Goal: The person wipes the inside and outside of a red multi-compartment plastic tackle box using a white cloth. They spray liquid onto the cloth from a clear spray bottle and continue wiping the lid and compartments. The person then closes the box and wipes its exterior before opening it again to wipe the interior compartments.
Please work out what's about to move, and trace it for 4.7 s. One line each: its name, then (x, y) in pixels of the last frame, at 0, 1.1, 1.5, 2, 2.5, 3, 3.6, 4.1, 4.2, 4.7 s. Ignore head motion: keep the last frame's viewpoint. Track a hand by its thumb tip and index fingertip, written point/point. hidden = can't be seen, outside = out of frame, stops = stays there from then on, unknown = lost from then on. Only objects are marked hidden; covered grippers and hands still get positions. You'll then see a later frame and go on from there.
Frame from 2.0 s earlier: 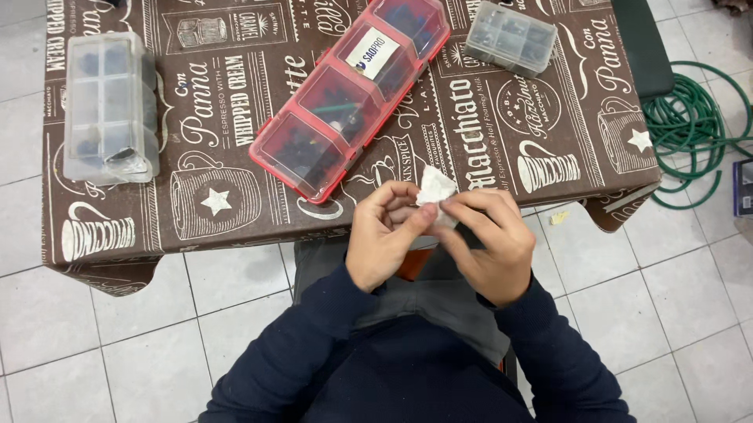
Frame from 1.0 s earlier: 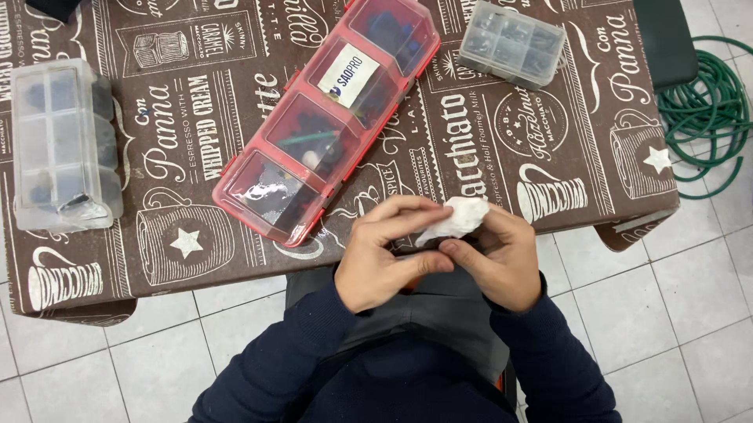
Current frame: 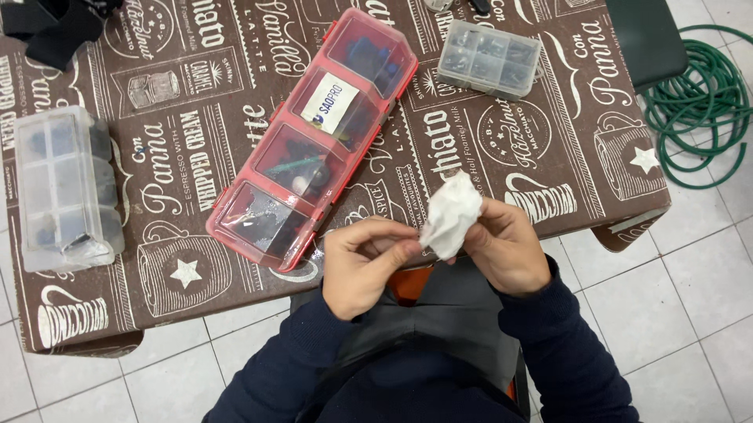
white cloth: (451, 215) (448, 217) (450, 233) (427, 201) (270, 195) (184, 227) (245, 121) (200, 207) (245, 131) (237, 223)
left hand: (421, 243)/(417, 229) (425, 247)/(416, 204) (419, 241)/(425, 229) (430, 244)/(423, 208) (286, 292)/(136, 230) (270, 272)/(177, 200) (289, 271)/(181, 201) (287, 273)/(185, 205) (287, 272)/(176, 207) (279, 271)/(204, 203)
right hand: (465, 226)/(447, 222) (466, 236)/(475, 183) (475, 225)/(480, 215) (413, 253)/(445, 204) (280, 210)/(280, 205) (196, 254)/(194, 240) (262, 140)/(251, 134) (206, 233)/(208, 227) (254, 147)/(246, 143) (249, 243)/(236, 239)

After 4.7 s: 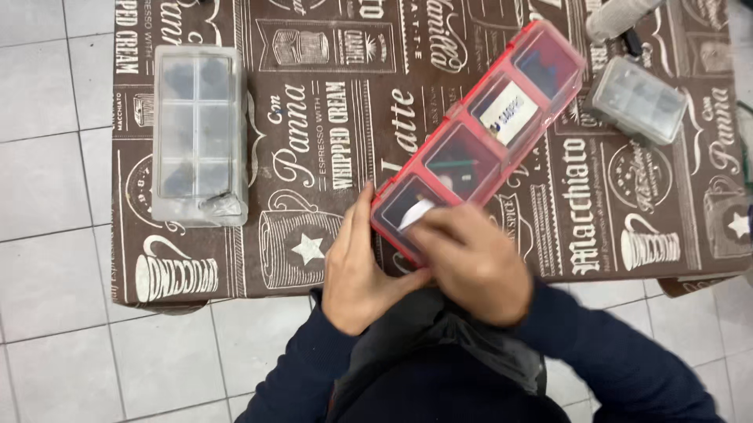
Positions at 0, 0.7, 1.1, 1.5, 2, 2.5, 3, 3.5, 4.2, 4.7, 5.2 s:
white cloth: (415, 214) (459, 225) (534, 140) (553, 107) (524, 136) (454, 130) (450, 130) (474, 65) (499, 53) (499, 38) (476, 96)
left hand: (434, 268)/(366, 183) (439, 268)/(388, 182) (442, 262)/(389, 184) (443, 263)/(390, 183) (442, 263)/(390, 186) (440, 261)/(388, 185) (440, 262)/(389, 186) (439, 263)/(387, 187) (441, 267)/(390, 181) (453, 234)/(423, 146) (445, 243)/(431, 143)
right hand: (424, 237)/(413, 230) (462, 249)/(462, 240) (540, 158)/(529, 153) (556, 121)/(551, 117) (529, 154)/(527, 147) (444, 158)/(438, 153) (472, 150)/(439, 152) (479, 74)/(467, 79) (515, 71)/(494, 69) (510, 53)/(500, 54) (490, 108)/(476, 112)

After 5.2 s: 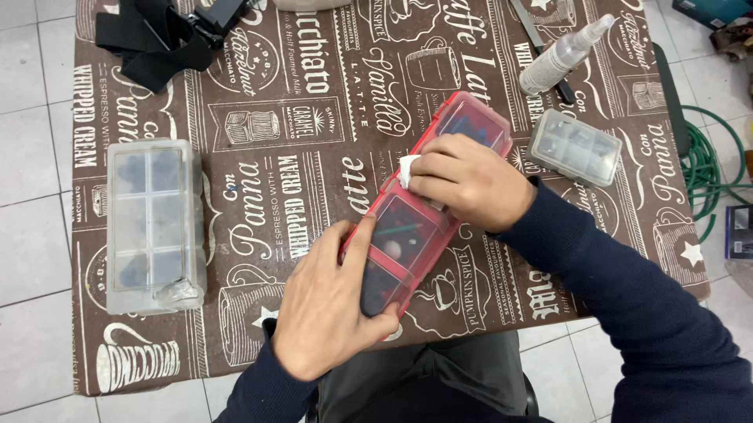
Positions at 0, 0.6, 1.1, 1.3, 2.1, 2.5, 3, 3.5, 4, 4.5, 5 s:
white cloth: (408, 170) (451, 200) (467, 190) (484, 178) (458, 211) (501, 169) (528, 181) (527, 184) (503, 182) (450, 194) (469, 145)
red plastic tackle box: (425, 206) (425, 212) (429, 211) (426, 209) (426, 211) (433, 216) (442, 217) (449, 217) (454, 218) (445, 219) (436, 219)
left hand: (395, 310)/(371, 217) (394, 309)/(371, 218) (395, 309)/(374, 217) (397, 308)/(373, 218) (397, 309)/(375, 215) (399, 317)/(380, 216) (471, 249)/(453, 175) (482, 200)/(481, 167) (452, 221)/(472, 181) (435, 253)/(447, 212) (429, 257)/(438, 215)
right hand: (421, 182)/(412, 184) (466, 225)/(447, 212) (468, 215)/(459, 210) (480, 185)/(482, 183) (458, 221)/(458, 222) (501, 181)/(498, 178) (529, 189)/(527, 188) (530, 196)/(527, 193) (507, 195)/(502, 192) (469, 208)/(458, 209) (482, 160)/(473, 158)

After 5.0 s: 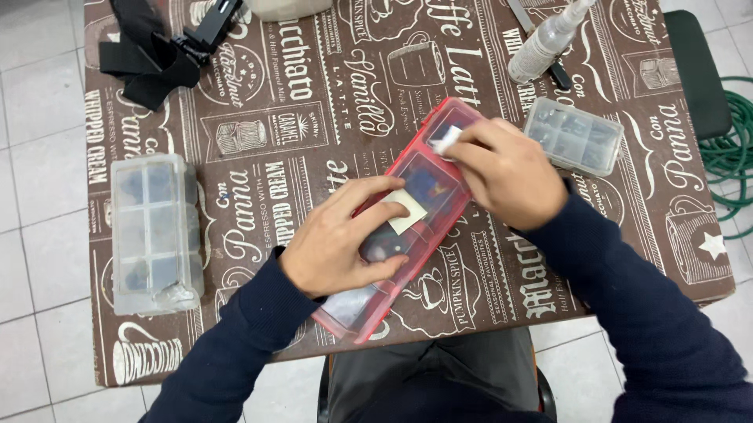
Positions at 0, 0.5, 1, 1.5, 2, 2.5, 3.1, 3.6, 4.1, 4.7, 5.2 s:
white cloth: (445, 141) (457, 84) (421, 127) (453, 132) (460, 114) (470, 163) (496, 132) (470, 117) (444, 102) (445, 130) (473, 127)
left hand: (402, 257)/(406, 215) (404, 257)/(408, 207) (399, 254)/(407, 195) (401, 255)/(405, 201) (401, 260)/(406, 200) (403, 257)/(406, 197) (405, 260)/(414, 187) (398, 259)/(405, 207) (399, 256)/(409, 200) (400, 260)/(418, 187) (405, 262)/(419, 192)
right hand: (459, 156)/(450, 154) (469, 90)/(455, 93) (429, 146)/(418, 142) (464, 154)/(451, 144) (480, 135)/(459, 123) (477, 181)/(464, 167) (498, 144)/(495, 139) (446, 109)/(437, 107) (451, 109)/(440, 111) (457, 138)/(443, 138) (477, 137)/(472, 133)

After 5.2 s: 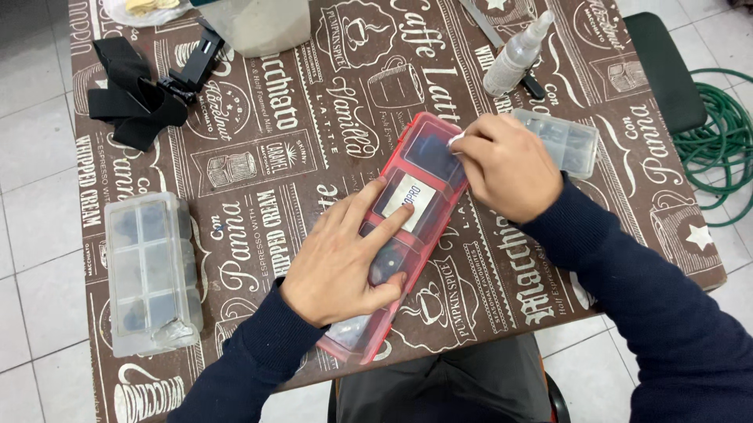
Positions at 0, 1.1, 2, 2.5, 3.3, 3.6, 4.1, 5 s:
white cloth: (455, 142) (474, 152) (409, 169) (446, 189) (488, 164) (463, 181) (446, 137) (465, 147)
left hand: (400, 279)/(408, 209) (401, 280)/(406, 196) (399, 282)/(393, 203) (398, 280)/(397, 226) (401, 279)/(402, 205) (406, 277)/(404, 201) stops
right hand: (460, 152)/(455, 148) (482, 163)/(472, 163) (425, 183)/(411, 179) (465, 201)/(452, 201) (509, 179)/(489, 172) (463, 191)/(459, 189) (468, 150)/(446, 149) (479, 157)/(466, 152)

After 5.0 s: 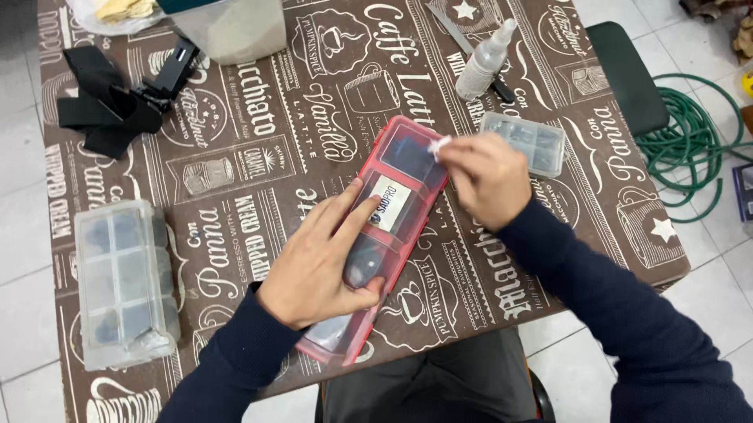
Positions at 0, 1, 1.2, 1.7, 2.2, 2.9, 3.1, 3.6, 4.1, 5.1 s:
white cloth: (438, 147) (426, 183) (402, 239) (422, 219) (410, 234) (396, 262) (398, 261) (375, 296) (375, 298) (347, 371)
red plastic tackle box: (376, 237) (372, 247) (372, 248) (376, 247) (382, 243) (383, 243) (384, 242) (371, 251) (369, 249) (364, 258)
left hand: (380, 283)/(377, 199) (380, 286)/(360, 188) (378, 286)/(360, 185) (380, 277)/(368, 229) (376, 284)/(355, 234) (375, 285)/(369, 229) (375, 282)/(369, 226) (365, 351)/(296, 314) (363, 357)/(261, 311) (356, 358)/(255, 319)
right hand: (451, 157)/(439, 152) (436, 196)/(424, 188) (402, 247)/(395, 241) (424, 228)/(416, 224) (418, 249)/(405, 246) (409, 271)/(393, 276) (410, 268)/(397, 272) (384, 309)/(371, 312) (385, 310)/(375, 308) (351, 367)/(340, 373)

